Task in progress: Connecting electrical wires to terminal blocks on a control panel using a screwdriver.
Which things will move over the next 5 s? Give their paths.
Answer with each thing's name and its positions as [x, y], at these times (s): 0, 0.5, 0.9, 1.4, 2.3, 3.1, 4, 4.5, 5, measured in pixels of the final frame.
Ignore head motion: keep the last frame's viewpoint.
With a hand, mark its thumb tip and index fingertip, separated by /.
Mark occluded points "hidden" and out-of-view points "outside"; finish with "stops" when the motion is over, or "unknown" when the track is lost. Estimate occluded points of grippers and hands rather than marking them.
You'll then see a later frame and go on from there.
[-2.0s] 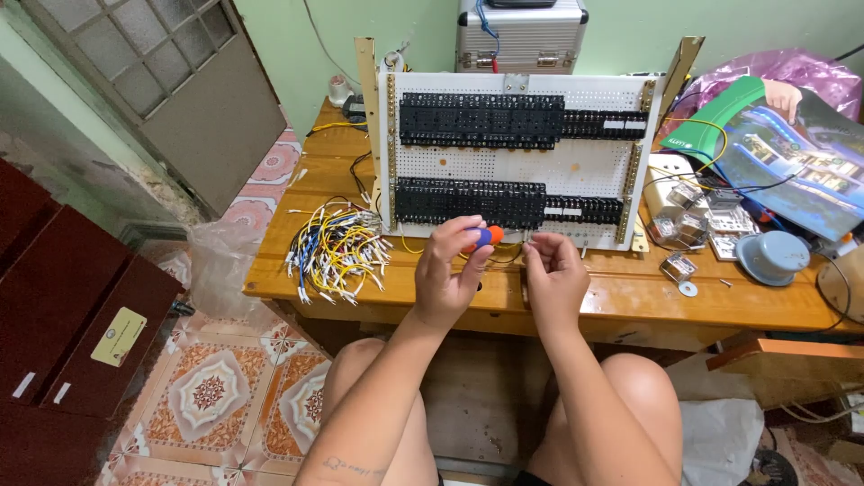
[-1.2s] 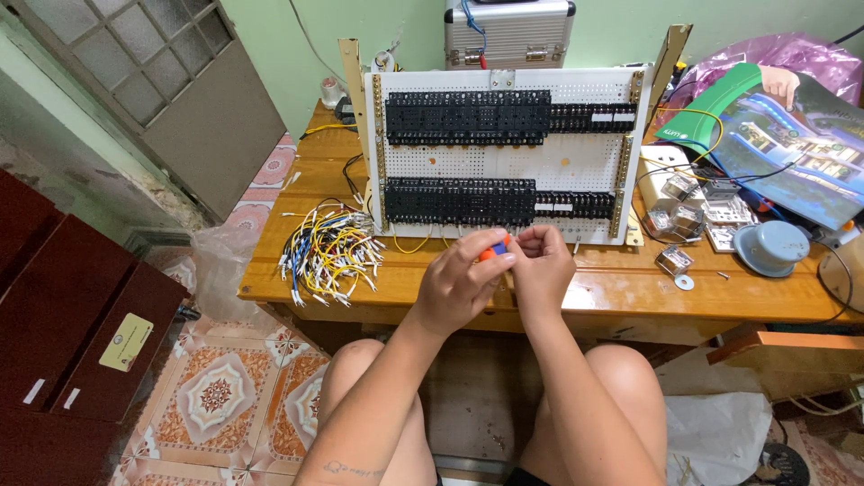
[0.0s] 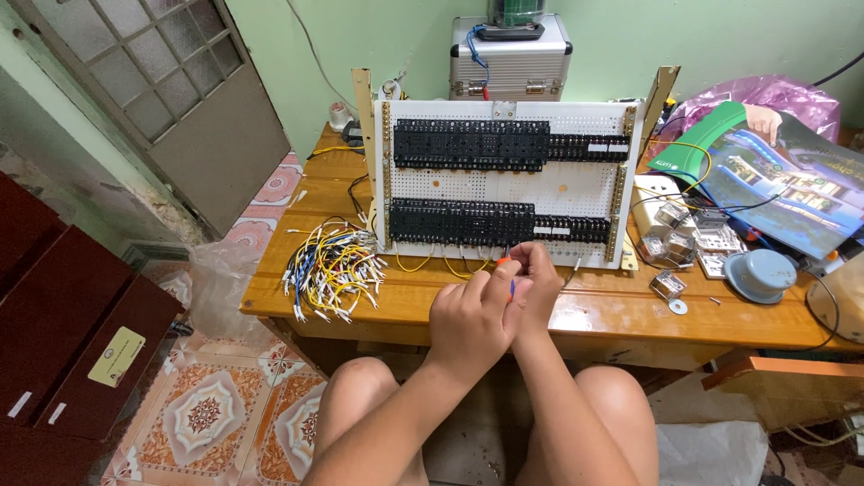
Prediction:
left hand: [521, 286]/[514, 266] [518, 287]/[517, 259] [518, 281]/[513, 242] [512, 287]/[521, 239] [506, 275]/[496, 275] [503, 272]/[497, 273] [526, 282]/[523, 267] [516, 284]/[533, 270] [512, 283]/[531, 260]

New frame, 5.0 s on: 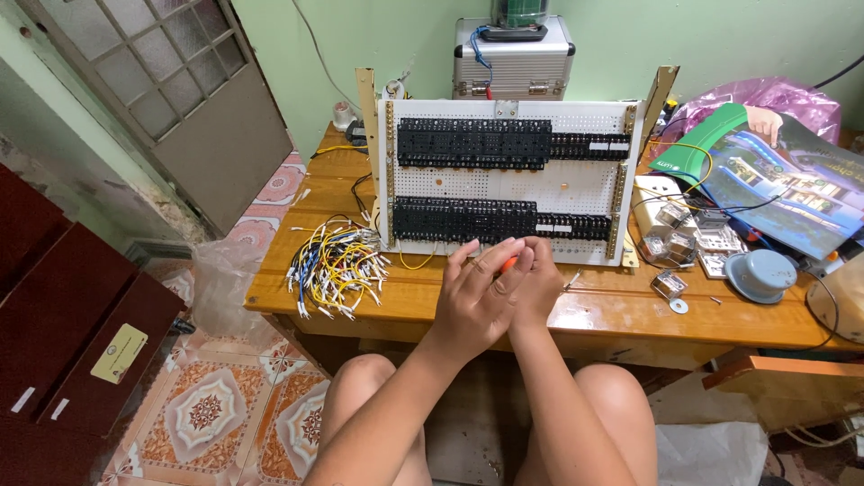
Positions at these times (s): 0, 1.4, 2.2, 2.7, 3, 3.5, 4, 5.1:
orange and blue screwdriver: [509, 263] [509, 258] [514, 265] [511, 268] [512, 266] [515, 268] hidden [523, 290]
left hand: [516, 280]/[535, 257] [528, 283]/[533, 258] [528, 290]/[539, 271] [521, 290]/[545, 279] [525, 291]/[539, 276] [520, 285]/[542, 276] [518, 290]/[535, 263] [531, 310]/[552, 320]
right hand: [521, 248]/[517, 247] [516, 255]/[523, 239] [505, 259]/[519, 241] [509, 257]/[520, 241] [506, 260]/[517, 242] [504, 258]/[518, 244] [515, 253]/[517, 245] [505, 257]/[513, 243]

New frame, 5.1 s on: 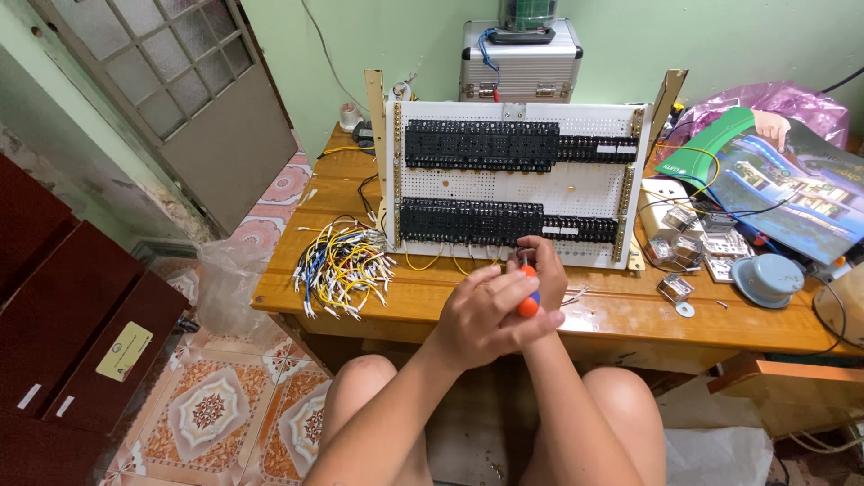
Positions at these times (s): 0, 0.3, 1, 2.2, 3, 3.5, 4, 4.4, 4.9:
orange and blue screwdriver: [529, 289] [504, 285] [378, 250] [411, 250] [422, 259] [411, 257] [408, 256] [419, 261] [384, 249]
black wire with white ends: [570, 301] [538, 298] [527, 301] [502, 272] stops
left hand: [537, 309]/[558, 318] [510, 310]/[519, 313] [378, 259]/[363, 241] [421, 265]/[420, 245] [420, 279]/[441, 263] [426, 256]/[413, 241] [425, 261]/[401, 217] [437, 267]/[423, 227] [399, 243]/[392, 230]
right hand: [510, 257]/[518, 243] [546, 250]/[564, 239] [562, 290]/[567, 286] [437, 256]/[440, 251] [438, 257]/[439, 258] [436, 256]/[441, 256] stops

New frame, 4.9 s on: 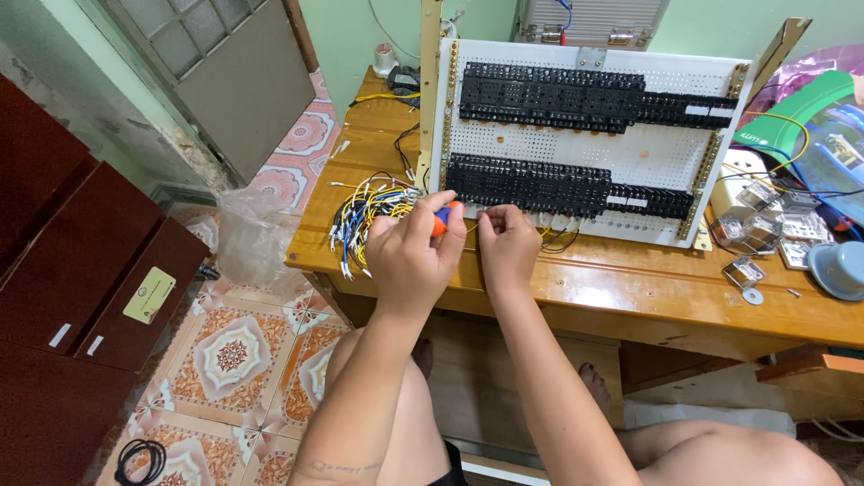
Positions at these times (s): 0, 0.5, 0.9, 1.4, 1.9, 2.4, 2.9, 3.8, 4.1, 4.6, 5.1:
orange and blue screwdriver: [443, 216] [455, 218] [483, 218] [477, 231] [469, 229] [476, 224] [476, 227] [348, 217] hidden hidden hidden
black wire with white ends: [560, 247] [557, 250] [576, 257] [583, 270] [586, 283] [588, 283] [591, 287] [580, 281] [590, 269] stops
left hand: [459, 211]/[453, 195] [468, 210]/[460, 201] [497, 240]/[510, 211] [502, 256]/[509, 217] [486, 251]/[490, 228] [469, 239]/[481, 217] [474, 241]/[480, 214] [369, 231]/[384, 205] [410, 221]/[396, 211] [406, 225]/[400, 227] [396, 215]/[390, 220]
right hand: [482, 218]/[486, 216] [487, 220]/[488, 212] [484, 220]/[496, 219] [486, 215]/[492, 214] [484, 221]/[491, 213] [484, 223]/[490, 214] [483, 223]/[491, 214] [486, 222]/[484, 217] [488, 228]/[486, 224] [489, 231]/[486, 224] [479, 240]/[481, 232]

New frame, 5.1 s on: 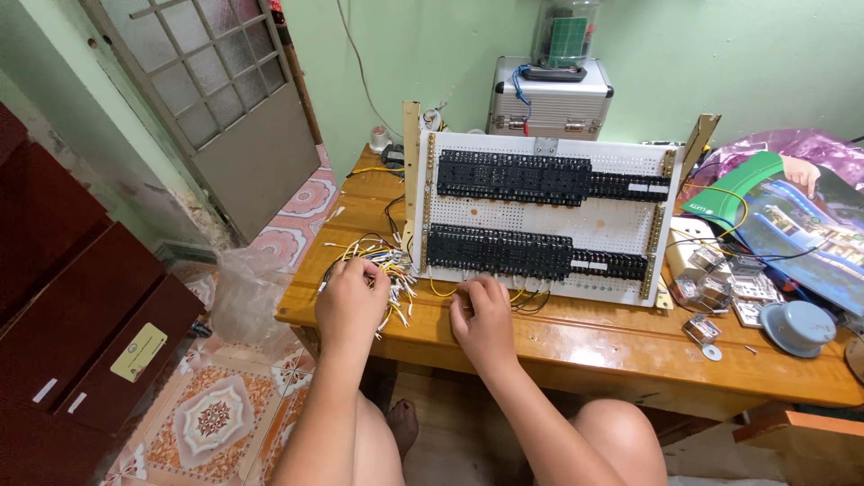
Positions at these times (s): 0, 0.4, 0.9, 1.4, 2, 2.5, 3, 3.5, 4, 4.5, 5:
orange and blue screwdriver: hidden [419, 286] [469, 305] [342, 280] hidden hidden hidden hidden hidden [556, 310] [560, 295]
short yellow wire with white ends: hidden [448, 280] [563, 332] [659, 302] [677, 317] [692, 330] stops
yellow wire with white ends: hidden hidden hidden hidden hidden hidden [507, 330] [533, 312] [529, 318] hidden hidden
left hand: [380, 275]/[375, 279] [446, 283]/[443, 282] [494, 297]/[491, 295] [352, 278]/[351, 276] [370, 278]/[369, 284] [393, 263]/[388, 263] [483, 321]/[483, 330] [494, 330]/[521, 317] [536, 303]/[540, 278] [565, 322]/[580, 316] [581, 318]/[580, 287]
right hand: [457, 298]/[458, 291] [465, 288]/[461, 279] [553, 292]/[546, 278] [668, 313]/[657, 297] [679, 293]/[675, 283] [571, 286]/[569, 281] [520, 294]/[526, 263] [543, 297]/[545, 294] [535, 298]/[536, 296] [547, 300]/[545, 305] [555, 300]/[542, 308]

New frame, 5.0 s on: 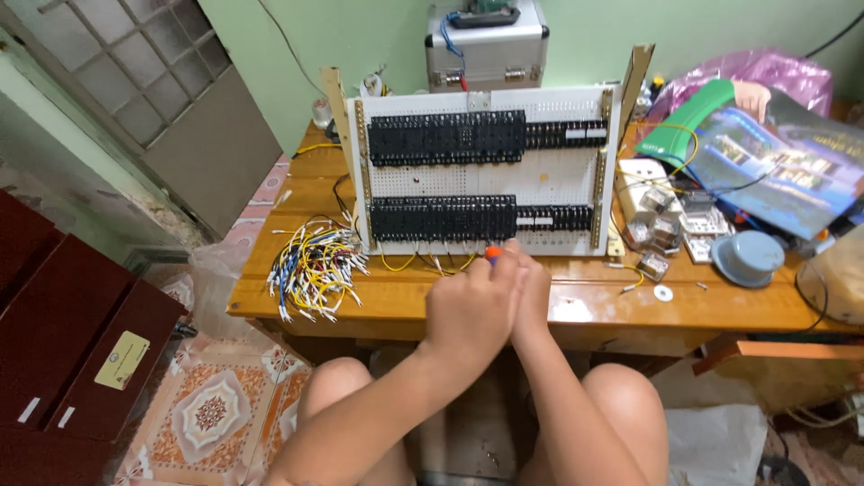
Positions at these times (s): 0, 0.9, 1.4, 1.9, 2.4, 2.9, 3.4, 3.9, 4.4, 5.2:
orange and blue screwdriver: [493, 257] [487, 266] [460, 255] [449, 248] [466, 258] [481, 269] [478, 259] [477, 258] [485, 280] [476, 260]
yellow wire with white ends: hidden hidden [487, 281] [480, 282] [469, 263] [459, 245] [448, 255] [445, 255] [461, 252] hidden
left hand: [516, 277]/[511, 246] [497, 268]/[482, 227] [481, 254]/[470, 226] [467, 242]/[456, 232] [481, 250]/[471, 245] [489, 260]/[480, 254] [501, 274]/[494, 256] [495, 273]/[493, 257] [491, 272]/[486, 265] [487, 271]/[481, 271]
right hand: [500, 261]/[491, 270] [490, 263]/[494, 260] [488, 257]/[491, 260] [490, 259]/[491, 261] [486, 248]/[486, 258] [497, 252]/[492, 254] [498, 257]/[492, 259] [494, 259]/[492, 258] [492, 260]/[494, 255] [487, 260]/[498, 250]

